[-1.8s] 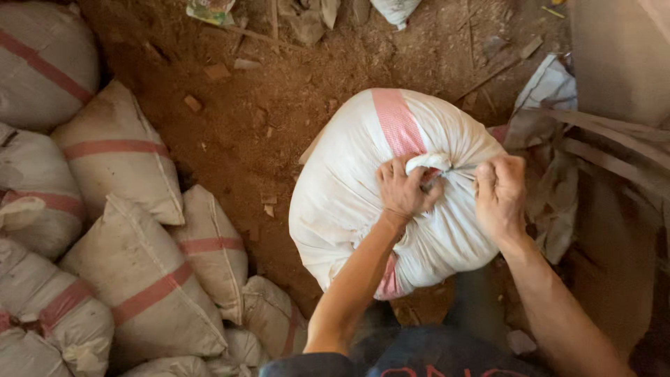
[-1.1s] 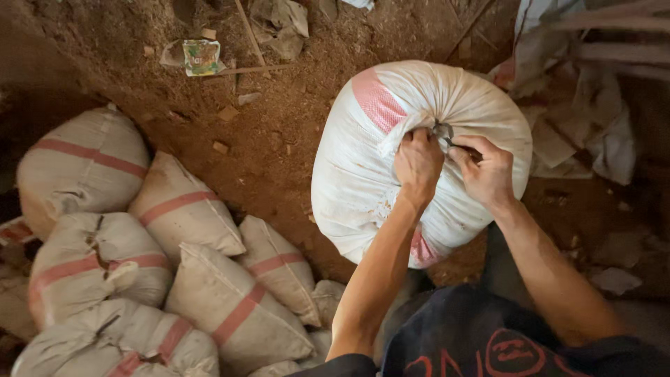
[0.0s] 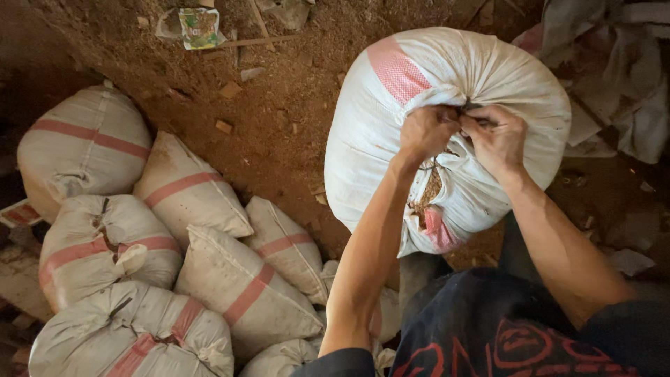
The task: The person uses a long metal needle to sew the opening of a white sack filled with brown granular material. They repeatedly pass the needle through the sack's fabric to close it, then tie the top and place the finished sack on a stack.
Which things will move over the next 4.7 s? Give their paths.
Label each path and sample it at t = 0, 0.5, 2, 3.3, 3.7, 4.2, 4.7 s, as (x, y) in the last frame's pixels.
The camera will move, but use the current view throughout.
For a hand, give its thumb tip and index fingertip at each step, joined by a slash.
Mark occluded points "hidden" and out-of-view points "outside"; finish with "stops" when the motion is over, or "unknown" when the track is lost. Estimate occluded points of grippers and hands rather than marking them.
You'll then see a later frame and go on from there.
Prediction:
white sack with pink stripe and handwriting: (444, 138) (444, 132) (443, 141) (433, 135) (419, 134) (415, 131) (419, 142)
dark tie string: (463, 111) (458, 112) (466, 113) (468, 112) (511, 104) (484, 109) (491, 102)
left hand: (456, 125)/(457, 120) (454, 138)/(451, 121) (455, 122)/(451, 113) (460, 119)/(448, 116) (461, 119)/(449, 110) (464, 129)/(449, 111) (473, 120)/(453, 119)
right hand: (464, 122)/(466, 120) (463, 126)/(461, 116) (472, 122)/(468, 111) (467, 129)/(478, 127) (519, 90)/(533, 101) (486, 96)/(499, 115) (502, 84)/(511, 98)

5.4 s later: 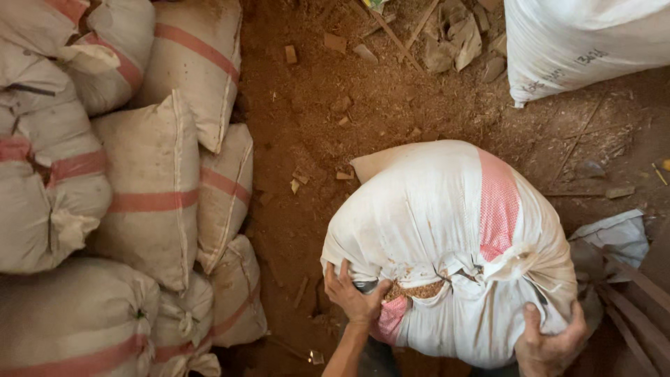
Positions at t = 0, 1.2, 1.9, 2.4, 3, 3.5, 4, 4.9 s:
white sack with pink stripe and handwriting: (452, 251) (393, 56) (433, 26) (429, 4) outside outside (460, 8) (468, 33)
left hand: (389, 280)/(344, 260) (382, 130)/(348, 91) (437, 118)/(394, 74) (433, 109)/(384, 71) outside (432, 5)/outside (462, 41)/(478, 4) (467, 46)/(483, 7)
right hand: (526, 309)/(569, 312) (395, 65)/(431, 17) (446, 79)/(477, 27) (428, 6)/outside outside outside (446, 72)/(483, 63) (517, 109)/(532, 136)

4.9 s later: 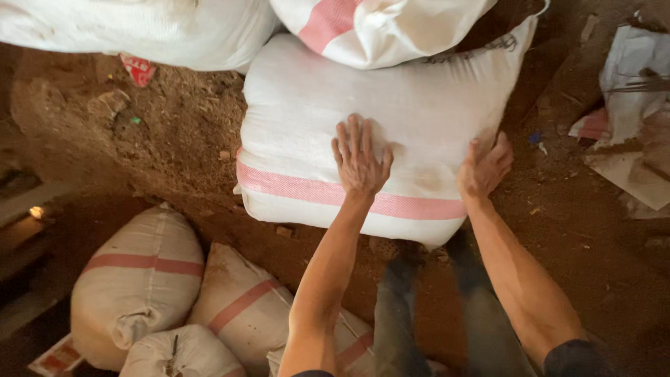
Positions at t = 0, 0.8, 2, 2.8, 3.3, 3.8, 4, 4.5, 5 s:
white sack with pink stripe and handwriting: (377, 138) (380, 133) (387, 149) (382, 199) (376, 199) (381, 204) (387, 235) (408, 316) outside
left hand: (388, 148)/(366, 120) (406, 139)/(389, 121) (286, 65)/(250, 85) (256, 191)/(250, 201) (276, 164)/(239, 179) (260, 184)/(246, 194) (263, 235)/(250, 236) outside outside
right hand: (470, 135)/(500, 127) (481, 108)/(502, 113) (483, 62)/(523, 63) (492, 144)/(488, 144) (497, 149)/(508, 150) (532, 150)/(541, 158) (534, 197)/(534, 190) (550, 272)/(550, 250) (552, 295)/(555, 267)

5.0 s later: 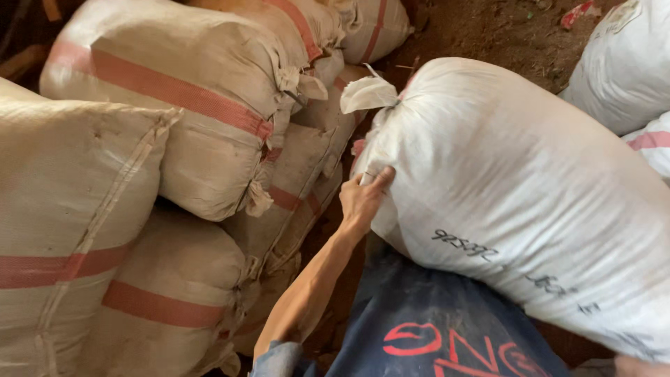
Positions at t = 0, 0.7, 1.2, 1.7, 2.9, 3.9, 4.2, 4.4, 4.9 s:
white sack with pink stripe and handwriting: (513, 194) (507, 206) (517, 199) (538, 135) outside outside outside outside outside
left hand: (388, 174)/(381, 185) (439, 160)/(429, 175) (453, 145)/(443, 160) (459, 73)/(453, 82) (455, 29)/(442, 3) (424, 52)/(411, 33) (436, 28)/(422, 14) (433, 24)/(426, 24) (473, 33)/(461, 41)
right hand: (585, 313)/(586, 316) (541, 349)/(544, 354) (573, 355)/(575, 359) (557, 257)/(559, 261) (412, 57)/(414, 55) (428, 1)/outside (435, 1)/outside (436, 4)/outside (487, 14)/outside

